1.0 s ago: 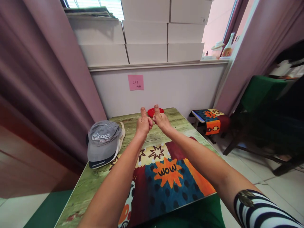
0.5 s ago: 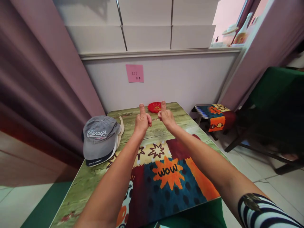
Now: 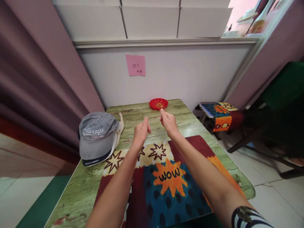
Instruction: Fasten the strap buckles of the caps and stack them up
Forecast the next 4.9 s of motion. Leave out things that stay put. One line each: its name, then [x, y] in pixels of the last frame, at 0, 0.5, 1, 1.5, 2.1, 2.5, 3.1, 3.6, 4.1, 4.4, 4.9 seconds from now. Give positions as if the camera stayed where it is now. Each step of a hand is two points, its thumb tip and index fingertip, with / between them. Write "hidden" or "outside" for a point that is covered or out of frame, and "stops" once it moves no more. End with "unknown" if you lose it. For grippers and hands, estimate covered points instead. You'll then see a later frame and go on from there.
gray baseball cap: [98, 136] [98, 136] [98, 136] [98, 133] [154, 128] [155, 134] [153, 122] [149, 128] [150, 130] [153, 129] [151, 127]
left hand: [147, 119]/[150, 131] [148, 139]/[147, 146] [101, 121]/[83, 121] [80, 123]/[79, 123] [141, 119]/[140, 121] [140, 117]/[147, 124] [138, 121]/[137, 113] [137, 126]/[138, 126] [144, 139]/[145, 137] [149, 134]/[150, 133] [148, 130]/[145, 129]
right hand: [162, 110]/[160, 120] [156, 134]/[159, 140] [154, 135]/[157, 141] [154, 134]/[157, 140] [163, 120]/[160, 121] [168, 120]/[166, 119] [165, 121]/[164, 118] [161, 121]/[157, 121] [157, 138]/[157, 137] [158, 142]/[160, 138] [159, 124]/[160, 127]

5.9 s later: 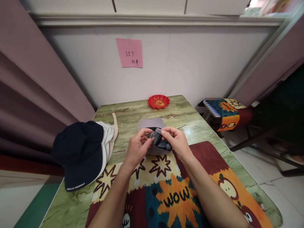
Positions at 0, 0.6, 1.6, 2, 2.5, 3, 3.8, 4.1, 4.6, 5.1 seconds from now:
gray baseball cap: [153, 135] [153, 135] [154, 134] [154, 134] [153, 135] [153, 136] [149, 132] [146, 131] [149, 125] [148, 126]
left hand: [154, 138]/[152, 134] [155, 139]/[152, 135] [158, 143]/[155, 136] [157, 142]/[156, 137] [157, 141]/[154, 137] [152, 138]/[147, 137] [140, 131]/[137, 130] [137, 132]/[134, 131] [139, 132]/[137, 131] [143, 133]/[142, 131]
right hand: [161, 132]/[160, 133] [159, 135]/[158, 137] [157, 137]/[158, 141] [158, 137]/[157, 140] [158, 135]/[156, 138] [161, 147]/[161, 133] [164, 139]/[162, 131] [163, 121]/[167, 124] [161, 124]/[161, 120] [148, 137]/[146, 127]

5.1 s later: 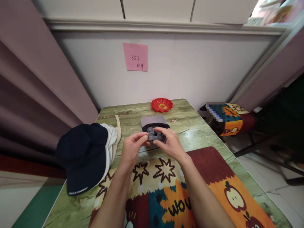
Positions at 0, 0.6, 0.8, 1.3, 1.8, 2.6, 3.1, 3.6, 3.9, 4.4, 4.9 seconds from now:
left hand: [150, 136]/[148, 134] [152, 137]/[149, 139] [152, 137]/[149, 139] [146, 134]/[142, 137] [140, 133]/[135, 135] [155, 140]/[153, 133] [154, 140]/[151, 135] [153, 140]/[153, 135] stops
right hand: [154, 141]/[153, 131] [151, 141]/[150, 136] [149, 141]/[150, 137] [151, 139]/[150, 135] [160, 133]/[156, 134] [153, 137]/[151, 133] [155, 133]/[155, 135] [154, 133]/[156, 135] [153, 133]/[155, 135] [155, 132]/[158, 137] [155, 136]/[158, 137]

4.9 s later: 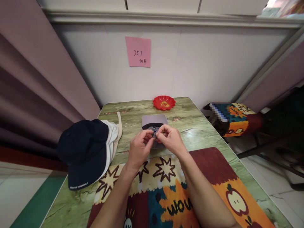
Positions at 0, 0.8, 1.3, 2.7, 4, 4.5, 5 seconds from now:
left hand: [153, 138]/[154, 134] [153, 139]/[156, 135] [154, 140]/[156, 136] [154, 138]/[150, 134] [152, 135]/[150, 139] [151, 135]/[149, 138] [146, 133]/[144, 133]
right hand: [156, 134]/[159, 136] [158, 136]/[160, 138] [157, 138]/[159, 139] [157, 138]/[152, 133] [156, 140]/[150, 135] [155, 139]/[152, 134] [154, 137]/[152, 132]

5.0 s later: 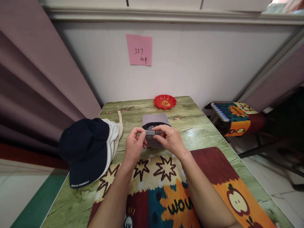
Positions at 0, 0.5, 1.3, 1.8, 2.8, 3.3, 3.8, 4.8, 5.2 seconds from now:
left hand: [147, 132]/[145, 132] [154, 138]/[151, 132] [151, 137]/[152, 133] [152, 137]/[152, 133] [153, 137]/[153, 133] [152, 137]/[152, 133] [151, 137]/[148, 133] [146, 135]/[142, 138] [151, 137]/[151, 136]
right hand: [155, 136]/[152, 131] [156, 137]/[150, 129] [156, 132]/[155, 136] [156, 133]/[154, 136] [155, 133]/[155, 137] [155, 137]/[151, 130] [152, 138]/[150, 131] stops

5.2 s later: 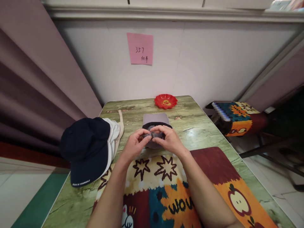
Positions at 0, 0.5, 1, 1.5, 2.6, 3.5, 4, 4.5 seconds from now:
gray baseball cap: [156, 130] [155, 131] [154, 132] [155, 131] [154, 132] [155, 132] [155, 137] [155, 138]
left hand: [152, 137]/[151, 135] [148, 137]/[146, 142] [146, 135]/[145, 142] [146, 131]/[148, 137] [149, 135]/[148, 140] [153, 137]/[151, 144] [151, 136]/[151, 145] [149, 136]/[148, 143]
right hand: [154, 138]/[151, 132] [157, 134]/[157, 139] [158, 134]/[158, 140] [149, 142]/[148, 135] [150, 140]/[149, 136] [150, 136]/[156, 144] [150, 133]/[149, 142] [154, 136]/[156, 143]

